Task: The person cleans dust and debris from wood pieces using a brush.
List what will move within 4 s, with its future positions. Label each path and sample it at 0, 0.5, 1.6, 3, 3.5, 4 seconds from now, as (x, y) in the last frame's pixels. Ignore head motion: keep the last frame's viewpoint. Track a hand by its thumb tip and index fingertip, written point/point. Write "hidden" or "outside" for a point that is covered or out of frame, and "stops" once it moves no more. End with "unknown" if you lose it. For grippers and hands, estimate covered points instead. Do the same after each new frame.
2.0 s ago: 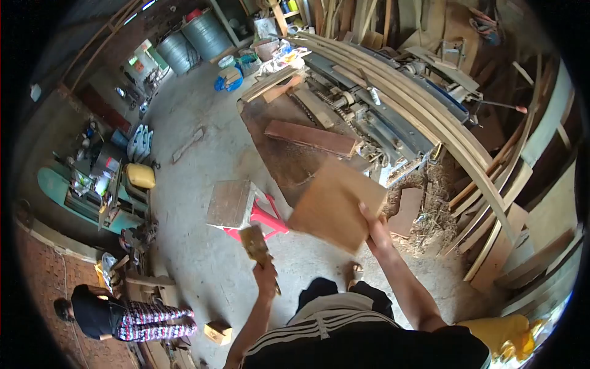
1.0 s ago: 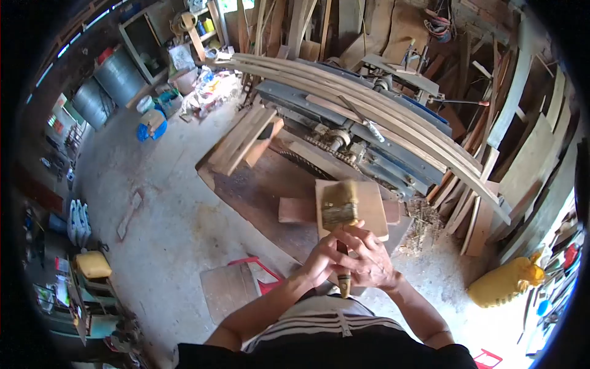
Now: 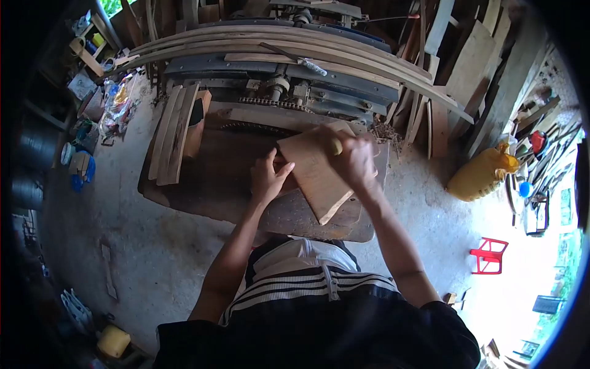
wide paintbrush: (336, 145) (349, 129) (370, 175) (343, 220) (313, 212) (342, 180)
right hand: (327, 140)/(324, 128) (338, 126)/(337, 116) (365, 181)/(362, 163) (338, 232)/(332, 214) (311, 218)/(303, 202) (344, 189)/(332, 160)

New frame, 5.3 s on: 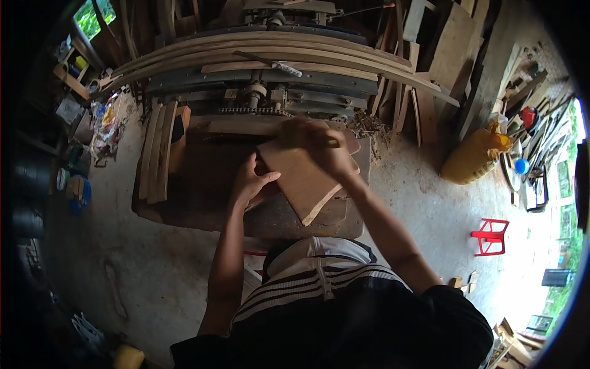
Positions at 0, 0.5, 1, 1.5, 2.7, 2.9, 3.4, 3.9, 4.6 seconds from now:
square wooden board: (306, 175) (306, 175) (306, 175) (306, 175) (309, 166) (305, 161) (305, 166) (299, 167) (301, 163)
wide paintbrush: (306, 137) (330, 158) (344, 182) (363, 182) (383, 170) (362, 164) (373, 159) (355, 153) (338, 213)
left hand: (278, 174)/(255, 154) (280, 174)/(260, 154) (280, 175)/(253, 155) (280, 174)/(252, 153) (296, 204)/(312, 194) (301, 203)/(315, 186) (244, 166)/(231, 154) (252, 155)/(239, 150) (253, 155)/(240, 150)
right hand: (304, 135)/(297, 122) (327, 162)/(328, 165) (349, 192)/(345, 186) (364, 193)/(358, 184) (381, 170)/(385, 150) (357, 164)/(353, 145) (367, 155)/(363, 144) (351, 156)/(344, 138) (337, 217)/(326, 200)

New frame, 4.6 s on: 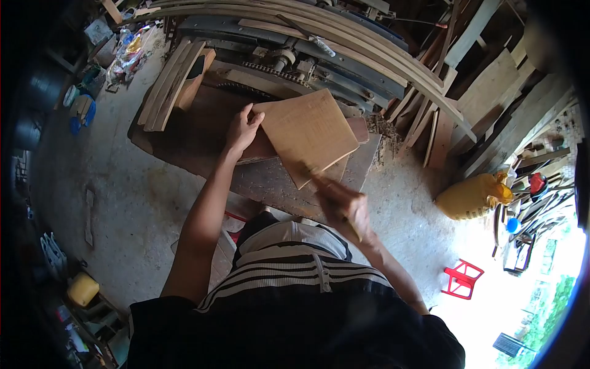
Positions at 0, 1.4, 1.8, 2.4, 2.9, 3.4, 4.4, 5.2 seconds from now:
square wooden board: (307, 134) (305, 134) (305, 134) (305, 134) (305, 134) (305, 134) (309, 133) (320, 132)
wide paintbrush: (327, 192) (319, 133) (335, 97) (341, 93) (345, 107) (364, 137) (368, 197) (389, 180)
left hand: (262, 113)/(251, 104) (272, 139)/(256, 104) (271, 140)/(252, 103) (271, 140)/(255, 106) (271, 141)/(255, 106) (273, 141)/(259, 105) (293, 181)/(320, 156) (313, 155)/(331, 133)
right hand: (325, 196)/(320, 174) (318, 135)/(311, 116) (336, 92)/(335, 74) (336, 91)/(332, 77) (341, 102)/(339, 91) (360, 134)/(362, 122) (358, 203)/(362, 184) (389, 184)/(388, 158)

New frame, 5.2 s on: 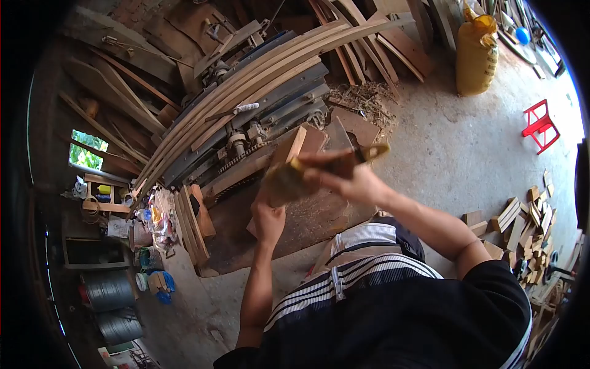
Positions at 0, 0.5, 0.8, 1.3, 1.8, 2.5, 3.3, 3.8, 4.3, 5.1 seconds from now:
square wooden board: (279, 175) (253, 169) (248, 169) (242, 164) (243, 165) (276, 182) (280, 177) (283, 174) (294, 173) (294, 173)
wide paintbrush: (313, 173) (317, 113) (328, 123) (285, 217) (298, 209) (316, 180) (304, 197) (280, 208) (265, 177) (235, 189)
left hand: (283, 197)/(275, 174) (232, 201)/(222, 187) (228, 201)/(217, 188) (219, 185)/(213, 175) (218, 188)/(214, 178) (242, 194)/(245, 187) (249, 189)/(248, 187) (247, 204)/(243, 196) (265, 238)/(239, 229) (270, 238)/(242, 228)
right hand: (311, 178)/(298, 159) (321, 104)/(312, 96) (324, 115)/(318, 112) (287, 215)/(264, 204) (305, 208)/(284, 197) (318, 189)/(302, 176) (311, 207)/(286, 182) (285, 212)/(266, 198) (267, 180)/(250, 169) (231, 194)/(224, 184)

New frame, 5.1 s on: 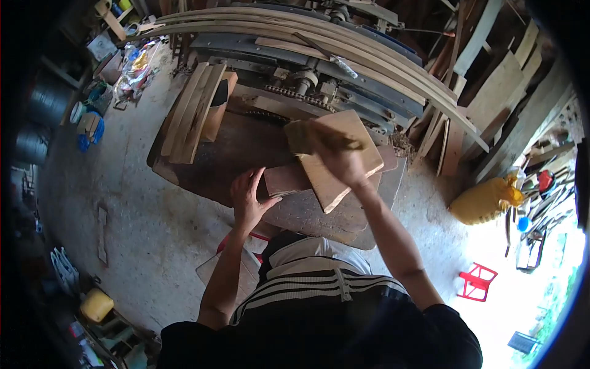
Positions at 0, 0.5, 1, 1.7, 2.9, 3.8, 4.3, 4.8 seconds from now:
wide paintbrush: (321, 139) (347, 189) (350, 206) (401, 186) (397, 190) (450, 281) (452, 258) (474, 271)
left hand: (279, 199)/(264, 168) (285, 174)/(271, 152) (311, 166)/(295, 164) (294, 193)/(293, 157) (315, 189)/(319, 154) (448, 277)/(446, 282) (453, 257)/(453, 261) (474, 271)/(472, 275)
right hand: (312, 139)/(312, 122) (350, 187)/(349, 171) (348, 213)/(348, 188) (399, 186)/(409, 171) (394, 189)/(398, 184) (436, 297)/(447, 288) (443, 310)/(447, 306) (441, 322)/(441, 320)

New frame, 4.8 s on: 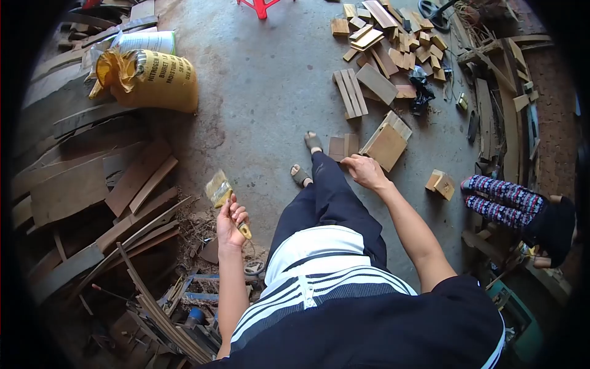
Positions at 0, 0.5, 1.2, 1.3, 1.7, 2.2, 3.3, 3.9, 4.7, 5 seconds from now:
wide paintbrush: (226, 200) (230, 126) (297, 60) (302, 54) (302, 39) (302, 47) (285, 58) (297, 46) (231, 198) (271, 331)
short wooden plank: hidden hidden (380, 62) (380, 62) (380, 62) (377, 60) (293, 71) (305, 61) (254, 193) (279, 313)
long thin wooden plank: hidden hidden (370, 48) (370, 48) (370, 48) (370, 48) (370, 48) (374, 38) (203, 99) (203, 319)
pale yellow wooden board: hidden hidden (367, 37) (367, 37) (367, 37) (367, 37) (367, 37) (373, 24) hidden hidden
left hand: (226, 199)/(234, 194) (233, 125)/(236, 122) (304, 60)/(303, 62) (307, 53)/(307, 54) (310, 39)/(309, 42) (309, 47)/(307, 51) (296, 58)/(299, 71) (310, 48)/(311, 60) (250, 200)/(263, 192) (288, 328)/(286, 312)
right hand: (349, 166)/(344, 163) (364, 101)/(359, 101) (363, 82)/(363, 83) (363, 81)/(362, 83) (371, 54)/(378, 51) (377, 58)/(380, 54) (360, 59)/(360, 63) (378, 40)/(377, 43) (261, 87)/(251, 77) (204, 293)/(196, 299)

